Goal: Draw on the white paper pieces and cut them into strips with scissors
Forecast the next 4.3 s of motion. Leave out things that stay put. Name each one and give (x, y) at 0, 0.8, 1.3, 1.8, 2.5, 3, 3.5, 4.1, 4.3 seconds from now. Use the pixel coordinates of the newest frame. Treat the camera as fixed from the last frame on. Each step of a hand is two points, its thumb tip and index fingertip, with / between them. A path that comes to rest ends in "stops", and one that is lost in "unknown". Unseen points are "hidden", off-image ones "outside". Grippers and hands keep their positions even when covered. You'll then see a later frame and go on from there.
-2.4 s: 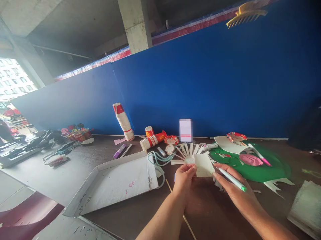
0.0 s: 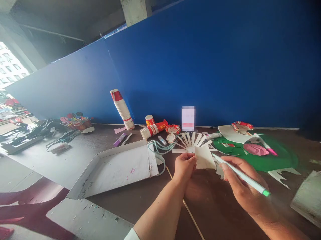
white square paper piece: (204, 157) (204, 166) (203, 166) (202, 165) (203, 173) (203, 173) (196, 159) (202, 176) (202, 176)
white marker with green end: (241, 175) (249, 164) (243, 166) (244, 167) (237, 168) (240, 167) (243, 168) (247, 169) (241, 170)
left hand: (197, 157)/(197, 158) (194, 164)/(198, 163) (194, 163)/(196, 162) (193, 163)/(197, 162) (193, 168)/(195, 170) (193, 169)/(196, 170) (187, 158)/(189, 159) (192, 169)/(192, 172) (191, 164)/(190, 167)
right hand: (222, 163)/(221, 161) (234, 158)/(233, 156) (229, 161)/(229, 159) (231, 163)/(233, 163) (226, 166)/(229, 164) (227, 164)/(230, 162) unknown

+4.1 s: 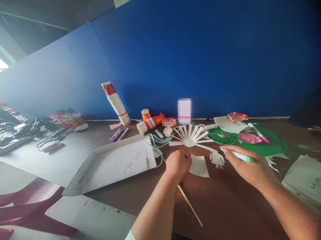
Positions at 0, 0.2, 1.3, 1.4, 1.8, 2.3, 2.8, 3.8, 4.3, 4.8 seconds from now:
white marker with green end: (242, 157) (235, 158) (232, 159) (229, 160) (227, 160) (228, 159) (236, 154) (220, 165) (217, 170) (218, 171)
white paper figure cutout: (217, 159) (217, 159) (217, 159) (217, 159) (215, 158) (216, 160) (212, 158) (198, 164) stops
left hand: (189, 159)/(189, 163) (188, 155)/(187, 159) (192, 158)/(193, 161) (192, 159)/(193, 162) (192, 158)/(193, 161) (192, 157)/(193, 160) (204, 154)/(203, 158) (192, 159)/(194, 163) (191, 161)/(192, 164) (191, 162)/(191, 165)
right hand: (225, 149)/(222, 149) (224, 155)/(224, 156) (221, 156)/(226, 154) (218, 157)/(223, 154) (218, 158)/(220, 155) (220, 157)/(221, 153) (216, 151)/(220, 151) (208, 160)/(208, 158) (210, 171)/(205, 160) (211, 172)/(206, 161)

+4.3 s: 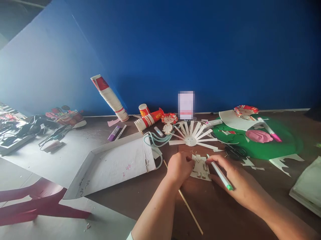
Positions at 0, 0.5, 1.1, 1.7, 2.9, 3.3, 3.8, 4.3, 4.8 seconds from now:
white marker with green end: (220, 173) (221, 174) (222, 175) (222, 175) (228, 176) (230, 168) (229, 169) (226, 172) (224, 172)
right hand: (213, 174)/(208, 162) (213, 175)/(209, 163) (214, 175)/(209, 163) (213, 174)/(208, 163) (214, 166)/(212, 163) (214, 166)/(210, 163) (211, 167)/(209, 163) stops

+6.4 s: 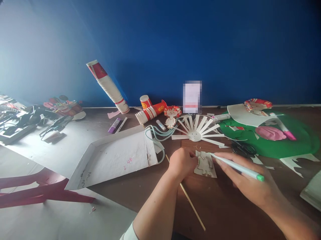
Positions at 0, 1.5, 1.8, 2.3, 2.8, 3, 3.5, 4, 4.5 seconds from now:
white square paper piece: (206, 165) (206, 165) (206, 165) (206, 165) (208, 154) (205, 149) (195, 141) (192, 138) (195, 140)
white marker with green end: (238, 167) hidden (259, 160) hidden hidden hidden (282, 168) stops
white paper figure cutout: (204, 163) (186, 140) (184, 146) (183, 144) hidden hidden hidden hidden hidden
black-handled scissors: (243, 147) (243, 147) (243, 147) (236, 146) (250, 150) (244, 154) (240, 149) (220, 163) (217, 171)
left hand: (195, 159)/(196, 164) (181, 138)/(177, 136) (177, 143)/(178, 139) (203, 160)/(193, 151) (207, 149)/(204, 151) (206, 144)/(200, 146) (196, 140)/(189, 139) (193, 137)/(188, 137) (194, 139)/(192, 138)

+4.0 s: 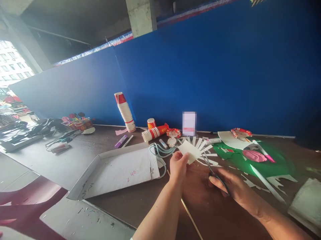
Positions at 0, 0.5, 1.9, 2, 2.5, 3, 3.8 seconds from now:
black-handled scissors: (213, 171) (211, 177) (209, 174) stops
right hand: (209, 176)/(205, 176) (208, 180)/(199, 173) (207, 177)/(200, 170) (207, 177)/(200, 170) (207, 177)/(205, 180) (206, 178)/(201, 173) (206, 181)/(201, 178)

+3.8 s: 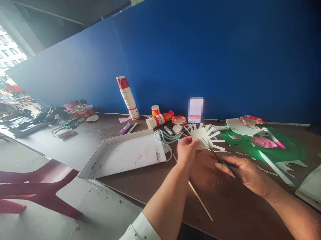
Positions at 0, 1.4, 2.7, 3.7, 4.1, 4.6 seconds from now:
left hand: (202, 137)/(196, 139) (213, 147)/(206, 143) (213, 148)/(207, 144) (208, 143)/(205, 143) (210, 143)/(206, 144) (211, 144)/(208, 145)
right hand: (215, 163)/(208, 162) (217, 161)/(219, 171) (217, 165)/(208, 156) stops

